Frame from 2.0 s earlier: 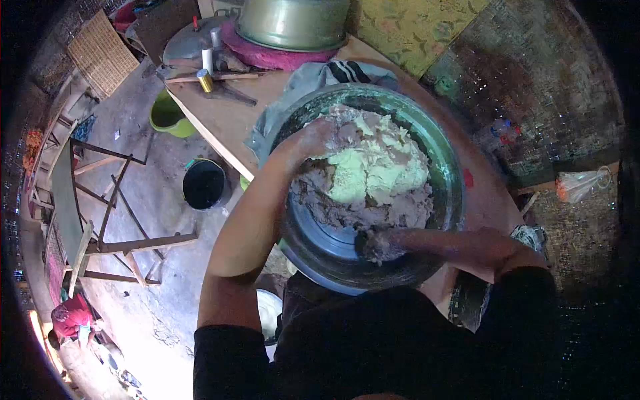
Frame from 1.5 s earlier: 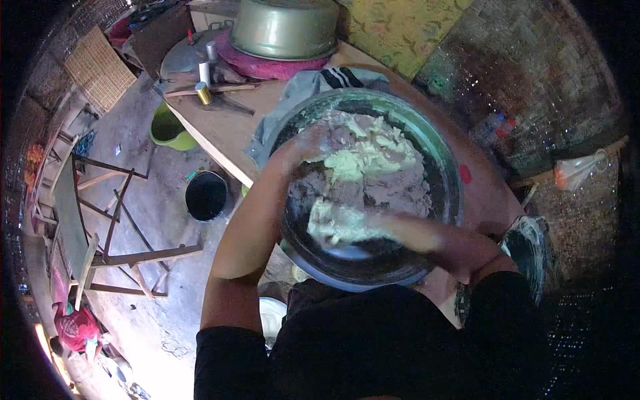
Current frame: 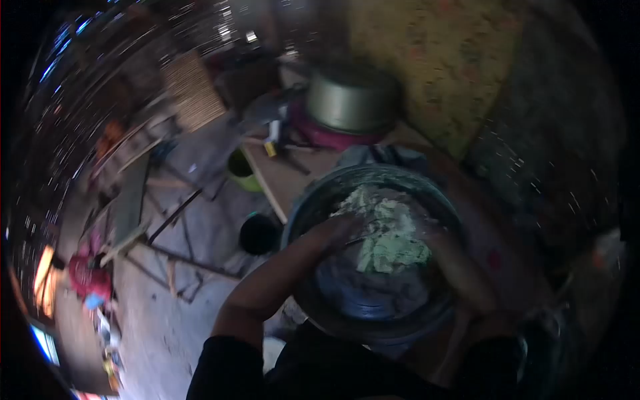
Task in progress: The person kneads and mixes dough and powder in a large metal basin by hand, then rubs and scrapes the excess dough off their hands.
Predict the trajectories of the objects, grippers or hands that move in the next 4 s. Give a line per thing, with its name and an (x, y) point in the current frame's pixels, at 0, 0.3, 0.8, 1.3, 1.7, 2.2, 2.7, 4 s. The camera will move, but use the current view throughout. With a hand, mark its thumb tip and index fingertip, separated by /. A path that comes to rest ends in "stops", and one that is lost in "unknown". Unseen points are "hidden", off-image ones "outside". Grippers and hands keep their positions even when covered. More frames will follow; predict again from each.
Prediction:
mass of pale dough: (380, 245) (383, 247) (381, 245) (386, 248) (386, 255) (370, 253) stops
left hand: (363, 229)/(369, 221) (359, 234)/(363, 224) (360, 226)/(372, 207) (368, 220)/(376, 207) (405, 227)/(414, 214) (402, 210)/(414, 203) (415, 216)/(433, 203) (407, 191)/(427, 187)
right hand: (375, 230)/(373, 213) (384, 225)/(384, 210) (380, 220)/(385, 205) (392, 213)/(394, 207) (415, 223)/(400, 218) (453, 219)/(449, 210) (479, 204)/(434, 199) (465, 205)/(439, 207)

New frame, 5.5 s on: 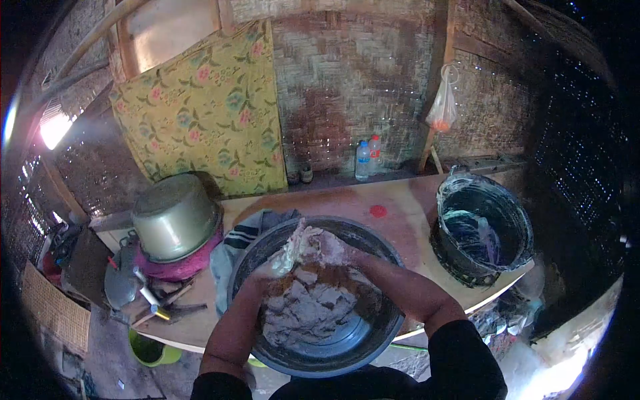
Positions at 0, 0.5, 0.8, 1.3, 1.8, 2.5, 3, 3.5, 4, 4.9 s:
left hand: (286, 258)/(303, 251) (277, 242)/(294, 234) (284, 252)/(285, 233) (284, 247)/(284, 227) (269, 227)/(282, 215) (303, 252)/(301, 240) (296, 252)/(295, 241) (298, 260)/(296, 247) (324, 265)/(324, 247) (295, 279)/(293, 262)
right hand: (305, 260)/(295, 247) (299, 261)/(298, 249) (299, 259)/(299, 248) (309, 261)/(304, 253) (308, 255)/(301, 247) (323, 233)/(309, 245) (340, 232)/(322, 235) (335, 214)/(311, 228) (342, 203)/(313, 221) (336, 222)/(325, 230)

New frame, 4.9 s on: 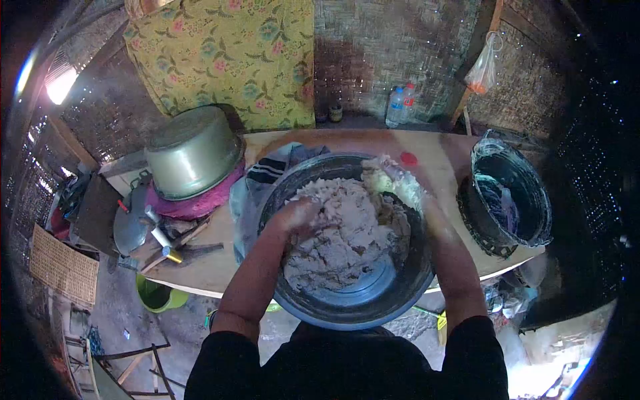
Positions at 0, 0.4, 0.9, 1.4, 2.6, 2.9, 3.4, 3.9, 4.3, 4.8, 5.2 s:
large metal basin: (348, 241) (349, 240) (347, 237) (354, 245) (352, 239) (350, 237) (350, 236) (376, 209) (375, 223) (372, 231) (372, 230)
mass of pale dough: (338, 235) (330, 234) (337, 229) (344, 233) (342, 224) (343, 224) (340, 222) (349, 202) (358, 218) (359, 225) (359, 234)
left hand: (330, 219)/(329, 199) (309, 188)/(314, 179) (327, 188)/(333, 175) (329, 217)/(331, 214) (313, 211)/(325, 194) (314, 236)/(318, 221) (298, 216)/(295, 206) (334, 219)/(334, 213) (343, 196)/(344, 177) (370, 170)/(376, 168) (384, 182)/(385, 176)
right hand: (385, 159)/(368, 168) (328, 188)/(330, 184) (337, 274)/(330, 242) (362, 206)/(363, 196) (336, 225)/(338, 199) (350, 258)/(348, 239) (361, 222)/(375, 225) (358, 174)/(367, 175) (380, 229)/(378, 222) (384, 176)/(381, 185) (384, 183)/(381, 181)

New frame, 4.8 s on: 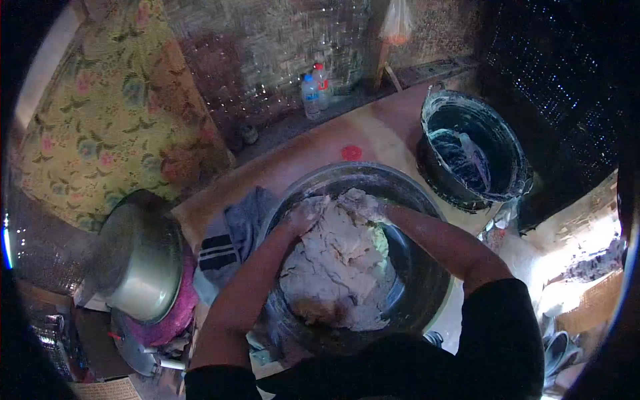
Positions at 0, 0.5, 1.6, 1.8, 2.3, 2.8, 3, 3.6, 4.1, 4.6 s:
large metal basin: (353, 258) (351, 252) (346, 270) (348, 268) (345, 275) (345, 282) (345, 276) (347, 270) (343, 277) (341, 269)
mass of pale dough: (338, 263) (341, 265) (338, 284) (337, 288) (343, 306) (344, 312) (340, 304) (329, 280) (336, 302) (333, 287)
left hand: (323, 207)/(327, 196) (341, 201)/(336, 190) (335, 340)/(347, 322) (330, 349)/(340, 327) (306, 274)/(304, 257) (325, 260)/(333, 254) (321, 242)/(329, 247) (326, 227)/(320, 213) (334, 306)/(336, 285) (336, 309)/(345, 296)
right hand: (340, 203)/(340, 209) (341, 206)/(337, 202) (368, 212)/(360, 210) (326, 251)/(322, 240) (355, 310)/(348, 289) (396, 347)/(382, 305) (361, 347)/(356, 314) (326, 244)/(330, 226) (377, 305)/(366, 286) (321, 214)/(326, 210)

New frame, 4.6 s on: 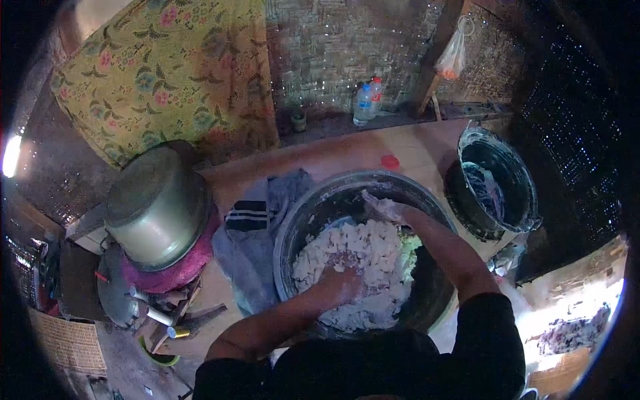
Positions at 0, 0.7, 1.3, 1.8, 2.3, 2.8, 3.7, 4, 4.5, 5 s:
large metal basin: (365, 257) (365, 259) (365, 259) (365, 259) (367, 255) (370, 256) (366, 256) (370, 257) (369, 260) (378, 266)
mass of pale dough: (355, 272) (357, 273) (354, 275) (353, 282) (341, 283) (363, 282) (352, 263) (353, 278) (369, 281) (391, 281)
left hand: (353, 293)/(363, 283) (358, 293)/(362, 286) (362, 293)/(360, 280) (351, 264)/(346, 252) (321, 179)/(324, 170) (346, 201)/(345, 203) (355, 205)/(351, 193) (337, 199)/(343, 179) (358, 229)/(364, 224) (406, 319)/(419, 288)
right hand: (365, 200)/(366, 200) (404, 269)/(399, 256) (348, 194)/(336, 190) (408, 240)/(397, 232) (302, 261)/(293, 260) (372, 322)/(356, 304) (350, 209)/(353, 213) (335, 252)/(332, 248) (404, 295)/(394, 285) (465, 238)/(429, 233)

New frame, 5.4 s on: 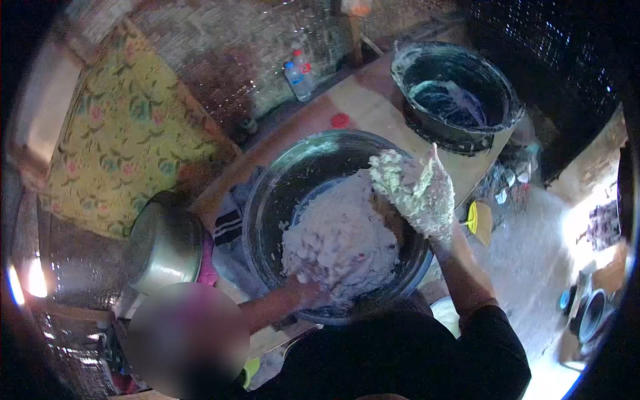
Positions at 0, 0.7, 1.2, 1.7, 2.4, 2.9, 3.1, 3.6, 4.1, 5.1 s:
large metal basin: (340, 226) (337, 225) (342, 230) (341, 228) (330, 237) (330, 230) (326, 229) (328, 234) (322, 230) (317, 235)
mass of pale dough: (340, 238) (345, 234) (345, 238) (349, 228) (335, 247) (336, 236) (335, 242) (332, 244) (326, 234) (323, 242)
left hand: (347, 282)/(355, 262) (358, 200)/(362, 179) (342, 279)/(364, 262) (399, 262)/(405, 255) (324, 291)/(327, 261) (387, 219)/(390, 205) (355, 193)/(357, 175) (342, 293)/(336, 259) (354, 229)/(352, 202) (347, 257)/(346, 232)
right hand: (436, 149)/(391, 155) (445, 144)/(397, 144) (438, 132)/(393, 139) (436, 128)/(392, 134) (418, 157)/(375, 170) (429, 156)/(390, 158) (416, 146)/(377, 152) (405, 145)/(368, 159) (398, 151)/(362, 161) (404, 146)/(358, 157)

